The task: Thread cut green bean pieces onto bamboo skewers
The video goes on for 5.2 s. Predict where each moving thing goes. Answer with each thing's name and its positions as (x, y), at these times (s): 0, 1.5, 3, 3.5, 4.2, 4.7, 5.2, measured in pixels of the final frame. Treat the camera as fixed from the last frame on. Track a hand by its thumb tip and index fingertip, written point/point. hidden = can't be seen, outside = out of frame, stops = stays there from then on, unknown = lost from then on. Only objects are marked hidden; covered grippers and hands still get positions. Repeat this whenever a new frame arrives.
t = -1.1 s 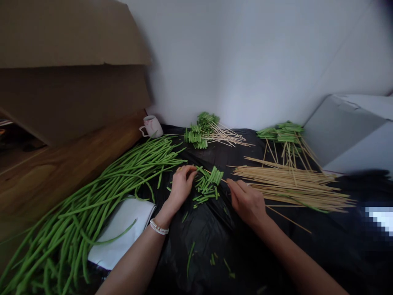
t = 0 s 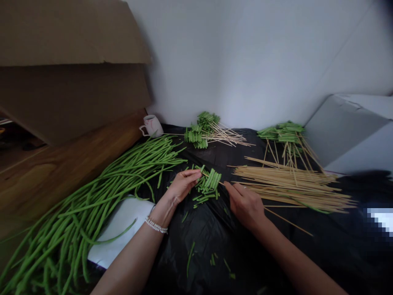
bamboo skewer with green bean pieces: (222, 184) (225, 180) (221, 183) (221, 183) (220, 186) (228, 178) (227, 178)
cut green bean piece: hidden (201, 180) (201, 170) (202, 171) (203, 176) hidden hidden
cut green bean piece: hidden hidden hidden hidden hidden (204, 183) (202, 173)
left hand: (202, 175)/(201, 171) (201, 184)/(201, 184) (202, 174)/(201, 171) (203, 174)/(202, 172) (205, 178)/(203, 177) (207, 184)/(203, 185) (203, 176)/(201, 176)
right hand: (231, 191)/(224, 183) (235, 188)/(228, 179) (231, 191)/(224, 182) (230, 191)/(224, 183) (231, 193)/(222, 185) (238, 186)/(231, 177) (237, 187)/(230, 178)

